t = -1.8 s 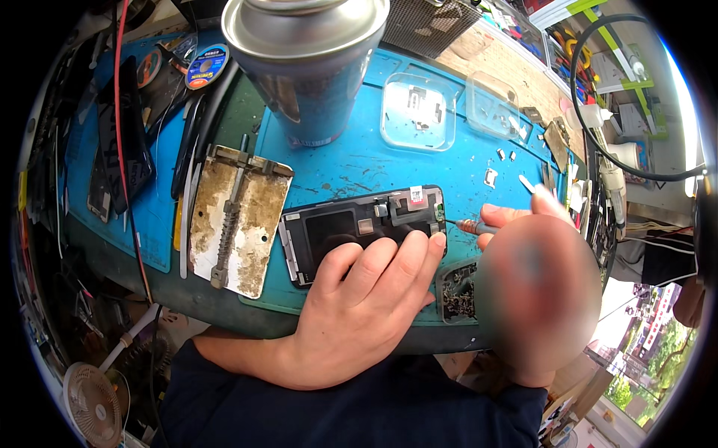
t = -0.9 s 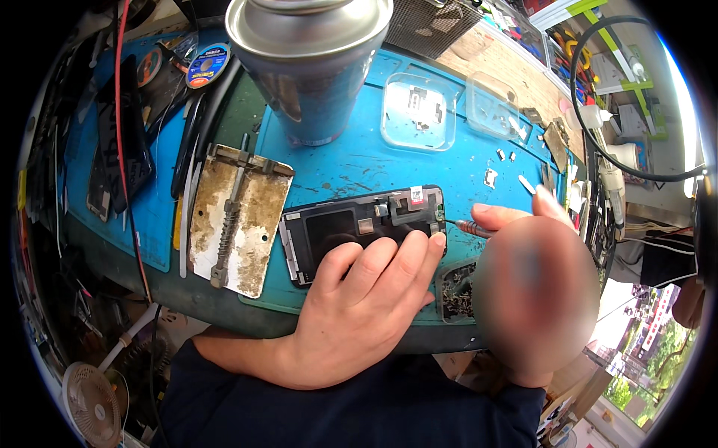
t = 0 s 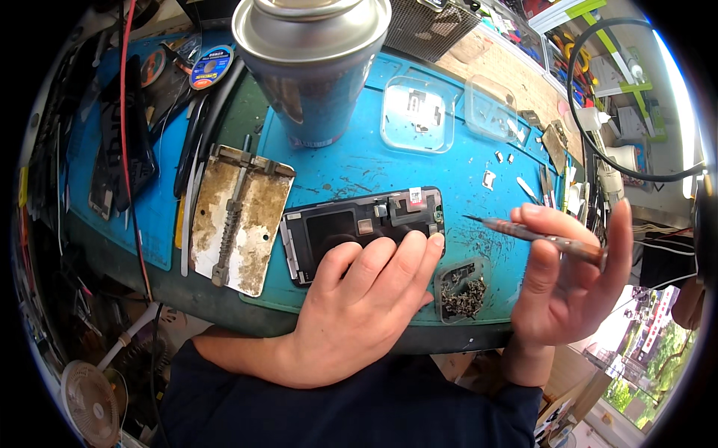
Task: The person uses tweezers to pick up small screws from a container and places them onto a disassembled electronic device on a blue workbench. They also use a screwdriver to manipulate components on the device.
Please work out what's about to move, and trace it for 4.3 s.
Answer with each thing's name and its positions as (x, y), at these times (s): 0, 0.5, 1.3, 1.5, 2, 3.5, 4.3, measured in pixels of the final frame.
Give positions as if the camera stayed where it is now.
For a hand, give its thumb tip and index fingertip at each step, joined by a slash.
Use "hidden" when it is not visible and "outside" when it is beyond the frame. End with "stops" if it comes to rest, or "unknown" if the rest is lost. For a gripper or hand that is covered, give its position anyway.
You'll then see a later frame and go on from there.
silver screwdriver with orange cap: (541, 237) (512, 339) (547, 304) (565, 298) (553, 300) (559, 261) (559, 261)
gold screwdriver with black cap: hidden (544, 286) (544, 286) (544, 286) (544, 286) (525, 258) (537, 290)
clump of tiny screws: (462, 298) (462, 298) (462, 298) (462, 298) (462, 298) hidden (470, 266)
small clear screw container: (461, 291) (461, 291) (461, 291) (461, 291) (461, 291) (482, 281) (471, 288)
left hand: (406, 300)/(433, 245) (424, 316)/(438, 309) (458, 284)/(472, 276) (461, 271)/(470, 267) (462, 273)/(477, 264) (452, 292)/(484, 280) (455, 283)/(476, 250)
right hand: (530, 243)/(612, 189) (501, 351)/(575, 319) (560, 319)/(603, 278) (579, 317)/(613, 279) (569, 318)/(609, 278) (526, 274)/(538, 251) (519, 294)/(535, 275)

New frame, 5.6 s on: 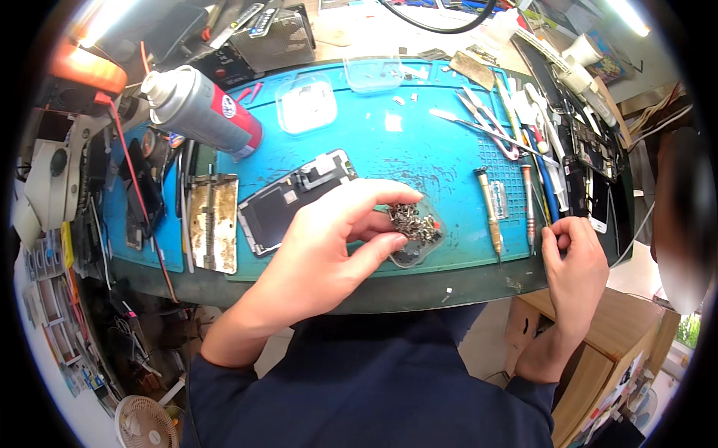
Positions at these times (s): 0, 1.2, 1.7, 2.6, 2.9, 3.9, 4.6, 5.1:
slim metal tweezers: (545, 213) (454, 289) (460, 296) stops
clump of tiny screws: (405, 217) (399, 229) stops
left hand: (390, 244)/(408, 198) (392, 249)/(407, 209) (390, 254)/(404, 215) (383, 256)/(396, 216) (385, 256)/(398, 216) (385, 250)/(401, 213) stops
right hand: (549, 232)/(558, 234) (421, 287)/(432, 263) (422, 291)/(428, 266) (423, 287)/(428, 267) (422, 286)/(427, 263) (425, 282)/(428, 265) (428, 282)/(432, 265) (425, 290)/(429, 270)

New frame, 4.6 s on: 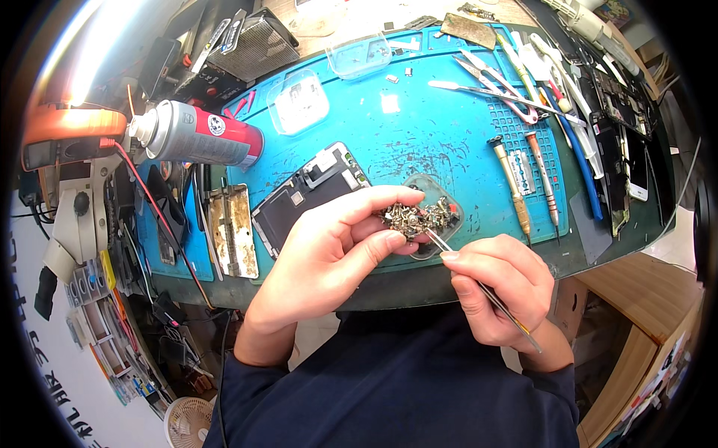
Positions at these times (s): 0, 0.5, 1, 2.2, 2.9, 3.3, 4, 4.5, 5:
clump of tiny screws: (405, 220) (407, 220) (411, 227) (417, 225) (418, 222) (416, 223) stops
left hand: (396, 237)/(416, 194) (398, 238)/(416, 197) (404, 251)/(419, 205) (405, 243)/(417, 209) (408, 239)/(421, 212) (408, 245)/(420, 204) (413, 245)/(421, 210) (416, 247)/(424, 213) (407, 241)/(423, 213)
right hand: (449, 274)/(448, 256) (445, 283)/(445, 262) (443, 282)/(445, 263) (444, 286)/(447, 260) (451, 279)/(453, 258) (451, 278)/(452, 257) (439, 285)/(441, 258) (445, 278)/(449, 252) (450, 278)/(453, 254)

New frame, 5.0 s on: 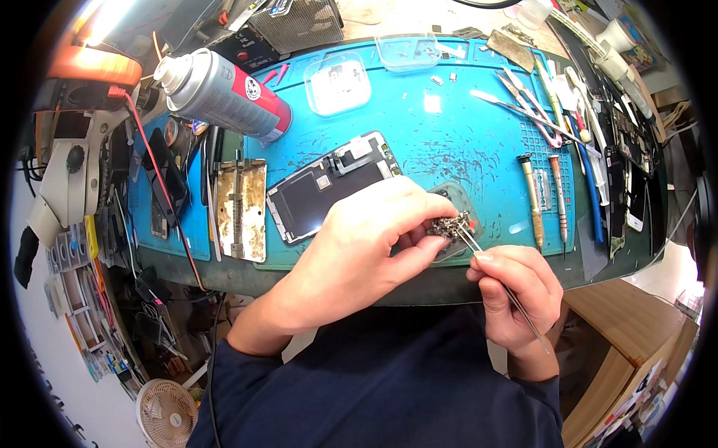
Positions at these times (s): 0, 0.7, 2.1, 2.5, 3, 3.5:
slim metal tweezers: (505, 289) (500, 296) (517, 295) (551, 291) (580, 254) hidden
left hand: (429, 240)/(451, 214) (422, 235)/(453, 210) (423, 238)/(456, 203) (435, 238)/(448, 225) (443, 256)/(461, 199) (472, 200)/(501, 129)
right hand: (470, 279)/(477, 256) (465, 285)/(469, 265) (490, 290)/(493, 271) (530, 282)/(543, 266) (570, 228)/(582, 214) (611, 266)/(622, 249)

